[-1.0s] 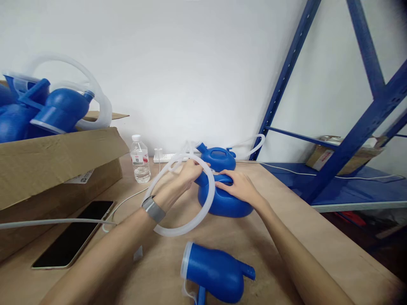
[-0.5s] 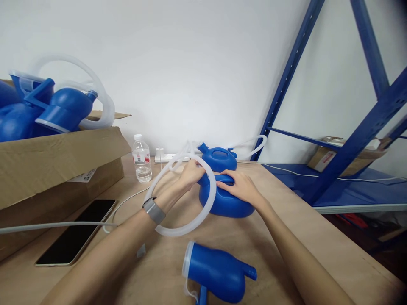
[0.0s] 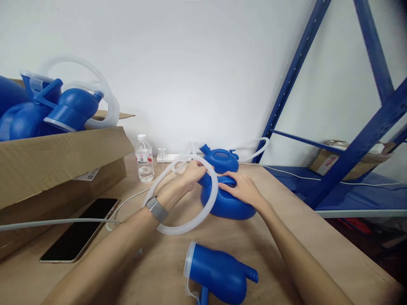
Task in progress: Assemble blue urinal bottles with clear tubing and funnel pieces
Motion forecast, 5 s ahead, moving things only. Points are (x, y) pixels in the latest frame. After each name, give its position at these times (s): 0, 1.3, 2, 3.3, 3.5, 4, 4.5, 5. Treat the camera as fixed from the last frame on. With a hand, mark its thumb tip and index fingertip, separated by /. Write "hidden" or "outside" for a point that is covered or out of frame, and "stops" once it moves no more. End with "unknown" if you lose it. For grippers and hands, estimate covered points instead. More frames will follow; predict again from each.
blue urinal jug: (228, 200) (229, 201) (229, 201) (252, 191) (248, 191) stops
clear corrugated tube with cap: (200, 216) (201, 218) (200, 219) (182, 188) (179, 182) (174, 172) (173, 169) (174, 167)
blue funnel cup with handle: (219, 273) (219, 273) (219, 273) (219, 273) (219, 273) (211, 222) (208, 213) (211, 212)
right hand: (218, 182)/(220, 177) (209, 180)/(226, 187) (210, 178)/(225, 186) (246, 168)/(247, 171) (240, 177)/(240, 168) (208, 237)/(195, 208) (202, 228)/(197, 198) (207, 215)/(201, 194)

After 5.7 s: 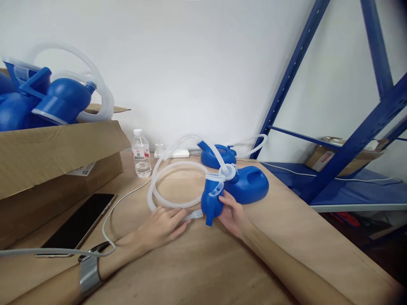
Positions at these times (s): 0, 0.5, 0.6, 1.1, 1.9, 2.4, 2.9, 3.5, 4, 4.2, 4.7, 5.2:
clear corrugated tube with cap: (175, 164) (170, 161) (171, 161) (170, 162) (169, 160) (169, 159) (169, 160) (169, 159) (171, 161) (170, 160) (169, 163) (171, 156)
blue funnel cup with handle: (212, 198) (210, 196) (210, 195) (212, 188) (209, 195) (206, 195) (206, 207) (206, 208) (205, 211) (205, 207) (201, 208) (209, 195)
left hand: (187, 221)/(190, 214) (182, 212)/(184, 206) (179, 208)/(183, 203) (173, 203)/(177, 198) (170, 204)/(173, 200) (169, 205)/(171, 201) (171, 207)/(169, 203) (173, 210)/(165, 209) (177, 213)/(168, 212) (177, 210)/(167, 209) (171, 207)/(169, 208) (170, 194)/(169, 182)
right hand: (217, 196)/(214, 190) (219, 193)/(212, 184) (221, 190)/(212, 182) (221, 189)/(218, 178) (219, 195)/(213, 185) (217, 201)/(215, 187) (209, 222)/(213, 195) (208, 228)/(215, 197) (209, 230)/(214, 199) (209, 228)/(215, 196) (204, 222)/(211, 201) (210, 206)/(219, 189)

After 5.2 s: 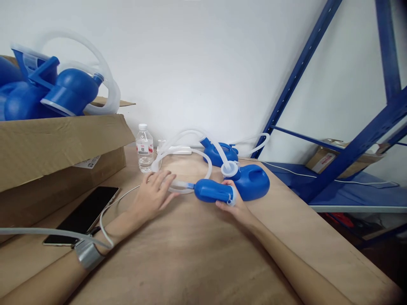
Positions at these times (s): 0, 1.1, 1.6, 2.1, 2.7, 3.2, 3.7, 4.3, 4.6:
clear corrugated tube with cap: (176, 152) (174, 156) (174, 157) (173, 154) (174, 148) (174, 148) (176, 155) (172, 161) (173, 162)
left hand: (175, 189)/(174, 177) (164, 172)/(169, 177) (168, 175)/(167, 182) (172, 180)/(169, 188) (170, 179)/(170, 186) (182, 190)/(179, 193) (192, 178)/(187, 187) (196, 181)/(191, 191) (192, 182)/(190, 195)
right hand: (214, 202)/(222, 186) (220, 195)/(223, 184) (220, 195)/(223, 183) (221, 194)/(226, 182) (217, 201)/(226, 183) (214, 204)/(222, 186) (219, 190)/(222, 184) stops

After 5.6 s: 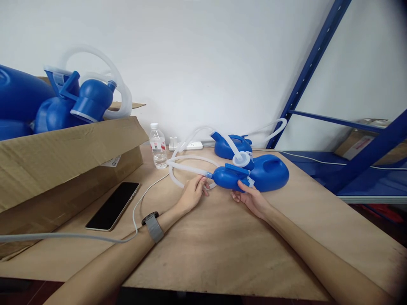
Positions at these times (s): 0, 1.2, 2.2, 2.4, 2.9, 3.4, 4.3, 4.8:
clear corrugated tube with cap: (186, 158) (188, 152) (190, 148) (190, 148) (189, 150) (187, 154) (188, 145) (189, 153)
blue funnel cup with handle: (231, 177) (230, 181) (225, 181) (219, 186) (228, 183) (235, 181) (239, 198) (231, 192)
left hand: (206, 177)/(208, 186) (212, 181)/(210, 191) (205, 174)/(205, 177) (203, 173)/(202, 176) (208, 179)/(208, 183) (198, 170)/(194, 168) (178, 170)/(175, 161) unknown
right hand: (236, 180)/(234, 180) (235, 188)/(238, 176) (231, 194)/(233, 177) (225, 201)/(224, 179) (230, 187)/(244, 158) (242, 180)/(245, 157) (248, 203)/(230, 183) (238, 194)/(222, 194)

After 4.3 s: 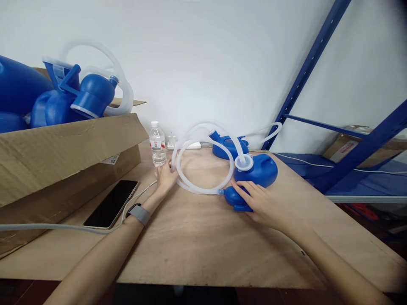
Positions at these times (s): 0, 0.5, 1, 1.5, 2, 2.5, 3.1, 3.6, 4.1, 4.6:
blue urinal jug: (258, 171) (258, 171) (256, 172) (257, 175) (263, 180) stops
clear corrugated tube with cap: (188, 144) (188, 153) (189, 162) (185, 179) (189, 168) (197, 185) (208, 209) (193, 198) (199, 193) (191, 184)
blue funnel cup with handle: (237, 197) (229, 191) (217, 185) (201, 192) (201, 181) (198, 176) (194, 170) (201, 153) (235, 148) (240, 158)
right hand: (246, 201)/(229, 183) (236, 193)/(222, 192) (231, 189)/(213, 191) (215, 194)/(203, 194) (215, 180)/(204, 172) (236, 203)/(225, 194) (198, 186)/(201, 156) (210, 155)/(205, 143) (244, 148)/(241, 136) (250, 158)/(247, 148)

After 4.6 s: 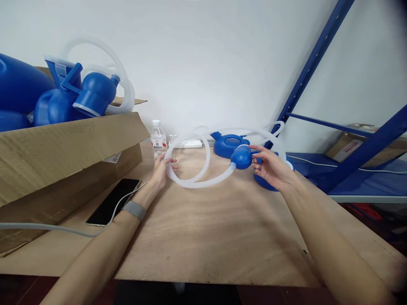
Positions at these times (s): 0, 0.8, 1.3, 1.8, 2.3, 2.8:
clear corrugated tube with cap: (193, 183) (206, 192) (213, 197) (205, 199) (201, 200) (204, 178)
blue funnel cup with handle: (242, 157) (195, 166) (194, 158) (192, 156) (196, 142) (343, 123)
left hand: (174, 158)/(168, 156) (189, 169)/(189, 160) (190, 177)/(192, 160) (187, 172)/(188, 158) (186, 175)/(181, 160) (182, 173)/(179, 167)
right hand: (252, 156)/(249, 147) (207, 165)/(204, 151) (208, 152)/(200, 153) (212, 169)/(214, 163) (205, 158)/(207, 160) (278, 133)/(274, 140)

